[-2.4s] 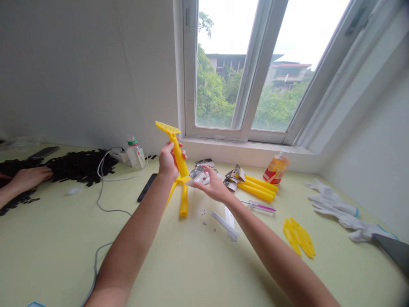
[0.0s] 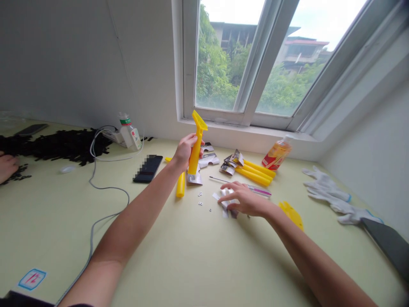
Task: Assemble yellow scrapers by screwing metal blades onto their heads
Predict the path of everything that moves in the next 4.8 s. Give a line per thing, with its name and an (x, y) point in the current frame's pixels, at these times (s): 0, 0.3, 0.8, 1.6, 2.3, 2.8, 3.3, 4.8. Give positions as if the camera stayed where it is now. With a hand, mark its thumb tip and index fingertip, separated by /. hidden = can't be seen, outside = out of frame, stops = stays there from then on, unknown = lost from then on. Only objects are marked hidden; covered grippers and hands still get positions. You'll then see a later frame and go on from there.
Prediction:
yellow scraper handle: (196, 145) (197, 147) (196, 146) (197, 147) (197, 148) (197, 147) (197, 146) (203, 149)
metal blade: hidden hidden hidden (221, 211) (222, 218) (223, 220) (226, 209) outside
left hand: (199, 137)/(203, 136) (200, 138)/(203, 138) (200, 139)/(203, 138) (201, 140)/(204, 139) (201, 140)/(204, 140) (201, 139)/(203, 139) (200, 140)/(204, 139) (206, 143)/(210, 143)
right hand: (228, 208)/(219, 204) (225, 208)/(222, 201) (225, 217)/(219, 198) (222, 227)/(214, 202) (223, 235)/(213, 205) (224, 203)/(224, 196) (226, 213)/(224, 202) outside/(241, 296)

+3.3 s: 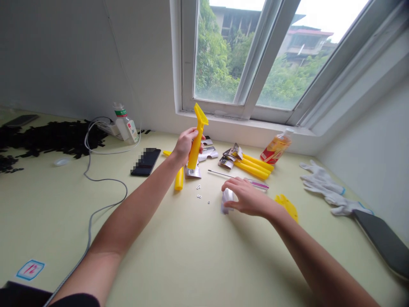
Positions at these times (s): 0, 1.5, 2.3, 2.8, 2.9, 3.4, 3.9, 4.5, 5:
yellow scraper handle: (196, 139) (203, 142) (206, 145) (206, 150) (208, 153) (215, 172) (219, 182) (219, 186) (215, 182)
metal blade: (225, 202) (246, 304) outside (246, 265) (247, 240) (256, 158) (251, 170) (243, 165) (236, 164)
left hand: (200, 133)/(204, 132) (206, 135)/(210, 136) (208, 139)/(212, 139) (210, 142)/(215, 141) (212, 143)/(218, 142) (233, 162)/(232, 167) (239, 176)/(237, 182) (243, 176)/(243, 172) (244, 171)/(235, 169)
right hand: (225, 205)/(223, 196) outside/(238, 283) outside/(241, 295) (248, 264)/(243, 229) (251, 237)/(248, 208) (253, 158)/(256, 140) (250, 170)/(247, 140) (241, 166)/(237, 144) (239, 161)/(234, 149)

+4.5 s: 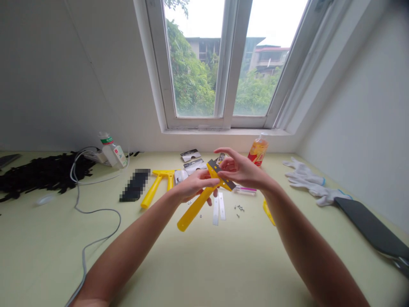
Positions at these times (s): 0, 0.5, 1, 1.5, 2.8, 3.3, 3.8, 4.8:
yellow scraper handle: (203, 198) (198, 195) (175, 179) (174, 178) (182, 189) (185, 191) (194, 195) (196, 196)
metal blade: (222, 174) (216, 174) (186, 152) (184, 152) (196, 161) (201, 166) (208, 172) (213, 170)
yellow clamp plate: (276, 211) (276, 211) (276, 211) hidden (282, 192) (235, 157) (214, 164) (211, 173)
left hand: (221, 184)/(223, 181) (221, 179)/(216, 179) (194, 155)/(188, 158) (191, 155)/(186, 158) (201, 163)/(196, 166) (205, 168)/(199, 170) (208, 174)/(206, 171) (217, 173)/(212, 175)
right hand: (219, 175)/(214, 155) (216, 171)/(212, 160) (206, 215)/(201, 213) (228, 184)/(223, 184) (270, 180)/(270, 182) (240, 159)/(238, 158) (220, 172)/(218, 171) (215, 172)/(215, 171)

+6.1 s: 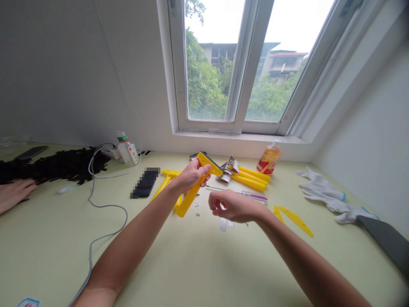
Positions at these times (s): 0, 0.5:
yellow scraper handle: (194, 188) (203, 203)
yellow clamp plate: (210, 165) (225, 182)
small metal nut: (212, 211) (226, 181)
left hand: (215, 166)/(210, 166) (230, 185)/(227, 185)
right hand: (219, 213)/(215, 213) (226, 181)/(228, 180)

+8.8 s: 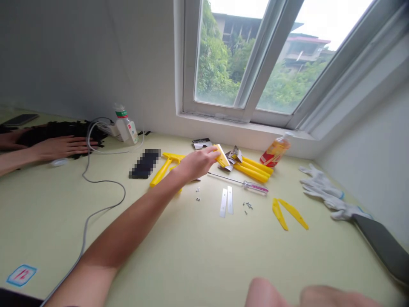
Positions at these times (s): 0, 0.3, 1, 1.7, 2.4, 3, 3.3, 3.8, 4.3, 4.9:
yellow scraper handle: (208, 162) (208, 161) (209, 163) (223, 187) (222, 190) (224, 191) (224, 192) (227, 193) (228, 195) (223, 188)
yellow clamp plate: (222, 157) (220, 156) (223, 158) (245, 166) (244, 169) (244, 169) (245, 169) (247, 169) (249, 170) (244, 165)
small metal screw: hidden hidden (240, 201) (253, 173) (250, 174) (251, 176) (252, 176) (254, 176) (256, 176) (251, 169)
left hand: (216, 162)/(221, 160) (214, 161)/(219, 158) (217, 162)/(223, 158) (243, 171)/(249, 166) (246, 178)/(250, 170) (248, 185)/(250, 173) (250, 185)/(251, 174) (250, 183)/(252, 170) (252, 183)/(253, 172) (244, 173)/(240, 166)

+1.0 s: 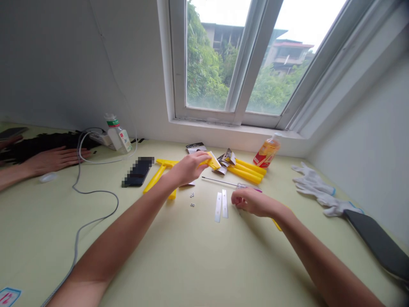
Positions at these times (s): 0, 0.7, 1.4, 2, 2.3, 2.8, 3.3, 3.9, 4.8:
yellow scraper handle: (201, 166) (213, 190) (213, 193) (215, 194) (215, 195) (217, 196) (218, 198) (213, 191) (194, 169)
metal blade: hidden (236, 163) (236, 166) (236, 166) (237, 166) (239, 166) (240, 167) (234, 161) (210, 135)
yellow clamp plate: (214, 161) (234, 168) (234, 171) (233, 171) (235, 171) (236, 171) (237, 172) (233, 167) (209, 141)
pink-handled screwdriver: (238, 186) (238, 186) (238, 186) (238, 186) (238, 186) (238, 186) (238, 186) (238, 186) (290, 171)
small metal screw: (234, 203) (242, 175) (241, 176) (241, 177) (242, 178) (244, 178) (245, 178) (240, 171) (217, 144)
left hand: (209, 166)/(214, 161) (231, 173)/(238, 168) (235, 180)/(239, 172) (237, 186)/(239, 175) (239, 187)/(240, 175) (238, 184)/(241, 171) (240, 185)/(241, 174) (233, 175)/(230, 169) (213, 149)/(210, 146)
right hand: (241, 206)/(236, 208) (245, 178)/(247, 176) (241, 177)/(245, 169) (244, 178)/(245, 170) (245, 179)/(247, 170) (248, 180)/(249, 170) (249, 180)/(250, 171) (251, 173)/(247, 163) (311, 184)/(294, 168)

